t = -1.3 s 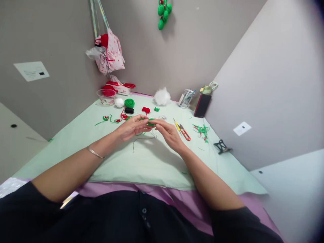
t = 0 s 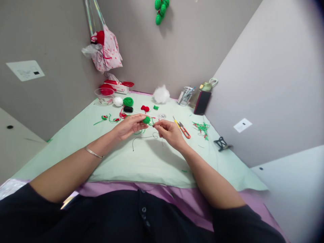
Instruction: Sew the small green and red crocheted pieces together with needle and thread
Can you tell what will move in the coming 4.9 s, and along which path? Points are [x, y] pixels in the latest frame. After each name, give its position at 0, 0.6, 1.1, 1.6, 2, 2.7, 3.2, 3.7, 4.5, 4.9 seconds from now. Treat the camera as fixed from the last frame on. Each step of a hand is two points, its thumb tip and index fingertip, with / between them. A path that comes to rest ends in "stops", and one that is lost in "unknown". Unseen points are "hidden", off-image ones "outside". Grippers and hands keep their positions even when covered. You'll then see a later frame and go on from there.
small green crocheted ball: [146, 120] [153, 119] [151, 120] [151, 121] [149, 119] [152, 125] [154, 129] [151, 128] [147, 133] [146, 127]
sewing needle with dark thread: [153, 125] [156, 123] [155, 124] [153, 125] [153, 124] [155, 129] [156, 132] [153, 131] [152, 126] [213, 108]
left hand: [147, 117]/[149, 118] [146, 113]/[141, 121] [149, 117]/[147, 117] [150, 119]/[152, 118] [150, 121]/[150, 116] [153, 130]/[153, 122] [154, 134]/[154, 126] [153, 132]/[152, 127] [151, 138]/[149, 135] [149, 130]/[149, 126]
right hand: [155, 126]/[153, 128] [156, 123]/[157, 126] [155, 123]/[156, 127] [153, 128]/[153, 128] [154, 128]/[151, 127] [155, 131]/[154, 130] [155, 133]/[154, 127] [156, 134]/[153, 127] [155, 123]/[155, 124] [210, 102]/[213, 110]

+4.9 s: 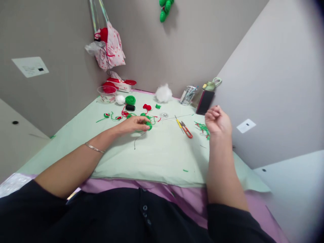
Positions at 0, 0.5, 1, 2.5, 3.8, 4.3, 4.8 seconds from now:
small green crocheted ball: [148, 126] [150, 124] [151, 121] [147, 116] [150, 119] stops
sewing needle with dark thread: [216, 107] [174, 112] [161, 117] [166, 142] [156, 125] stops
left hand: [151, 129]/[151, 125] [152, 124]/[153, 120] [154, 126]/[156, 119] [151, 119]/[151, 112] [153, 124]/[146, 117] stops
right hand: [214, 101]/[216, 109] [175, 113]/[176, 113] [165, 120]/[162, 117] [166, 142]/[166, 142] [156, 127]/[156, 128] stops

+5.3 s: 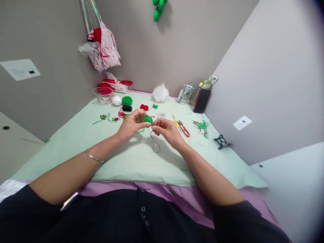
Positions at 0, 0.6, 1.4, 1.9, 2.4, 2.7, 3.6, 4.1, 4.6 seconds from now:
small green crocheted ball: [148, 121] [151, 126] [145, 122] [146, 123] [142, 124] [144, 126] [148, 133] stops
sewing needle with dark thread: [152, 126] [153, 124] [177, 110] [173, 113] [254, 98] [234, 99] [158, 118] [161, 116] [154, 124]
left hand: [152, 124]/[145, 119] [154, 131]/[151, 125] [150, 127]/[148, 121] [149, 128]/[149, 122] [144, 128]/[145, 123] [146, 130]/[146, 124] [151, 123]/[147, 125] [150, 126]/[150, 124] [156, 127]/[155, 125]
right hand: [151, 127]/[154, 127] [155, 123]/[156, 124] [178, 110]/[180, 112] [174, 114]/[175, 114] [240, 105]/[217, 105] [229, 99]/[220, 105] [159, 121]/[160, 123] [162, 118]/[163, 120] [155, 123]/[156, 125]

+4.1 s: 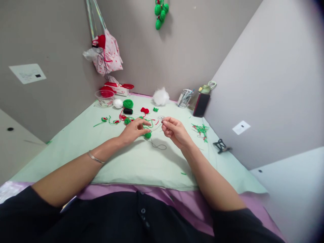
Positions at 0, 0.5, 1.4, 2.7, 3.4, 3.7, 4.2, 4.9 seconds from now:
sewing needle with dark thread: [161, 120] [154, 127] [151, 128] [157, 123] [154, 126] stops
left hand: [151, 130]/[150, 127] [156, 131]/[155, 128] [153, 124]/[155, 129] [151, 130]/[157, 121] stops
right hand: [163, 121]/[163, 123] [155, 126]/[156, 128] [150, 131]/[149, 131] [157, 124]/[158, 128] [156, 126]/[155, 131] [156, 126]/[155, 130] [155, 126]/[155, 132] [154, 128]/[155, 133]

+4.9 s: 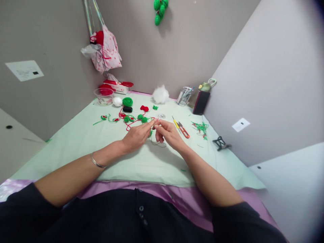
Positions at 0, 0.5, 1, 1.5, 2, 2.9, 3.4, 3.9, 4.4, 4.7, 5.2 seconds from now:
small green crocheted ball: [149, 133] [149, 133] [149, 133] [149, 133] [149, 133] [149, 133] [149, 133] [148, 132] [142, 118] [145, 118] [149, 121]
sewing needle with dark thread: [154, 124] [154, 124] [155, 123] [154, 124] [153, 125] [159, 121] [169, 113] [195, 102] [225, 99] [173, 114] [156, 122]
left hand: [149, 131]/[158, 120] [150, 130]/[157, 120] [149, 129]/[156, 120] [148, 128]/[156, 120] [152, 124]/[150, 124] [145, 115]/[143, 118] [153, 129]/[151, 130] [148, 135]/[152, 133] [145, 118]/[143, 114] [147, 119]/[146, 114] [149, 123]/[150, 117]
right hand: [154, 125]/[154, 131] [154, 125]/[155, 131] [155, 125]/[156, 129] [155, 125]/[155, 130] [154, 126]/[153, 130] [160, 123]/[159, 124] [172, 115]/[176, 116] [192, 104]/[191, 106] [221, 100]/[208, 102] [176, 113]/[174, 114] [157, 124]/[156, 124]

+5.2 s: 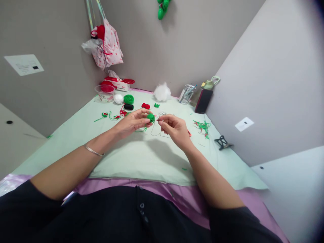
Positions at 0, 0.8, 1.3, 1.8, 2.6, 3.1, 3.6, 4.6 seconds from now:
small green crocheted ball: [150, 118] [153, 124] [153, 124] [152, 123] [150, 118] [150, 119] [151, 119] [153, 121]
left hand: [151, 120]/[152, 114] [156, 128]/[152, 122] [156, 126]/[152, 121] [155, 123]/[153, 119] [152, 121]/[146, 114] [154, 121]/[153, 116] [153, 119]/[154, 115] [153, 122]/[154, 118]

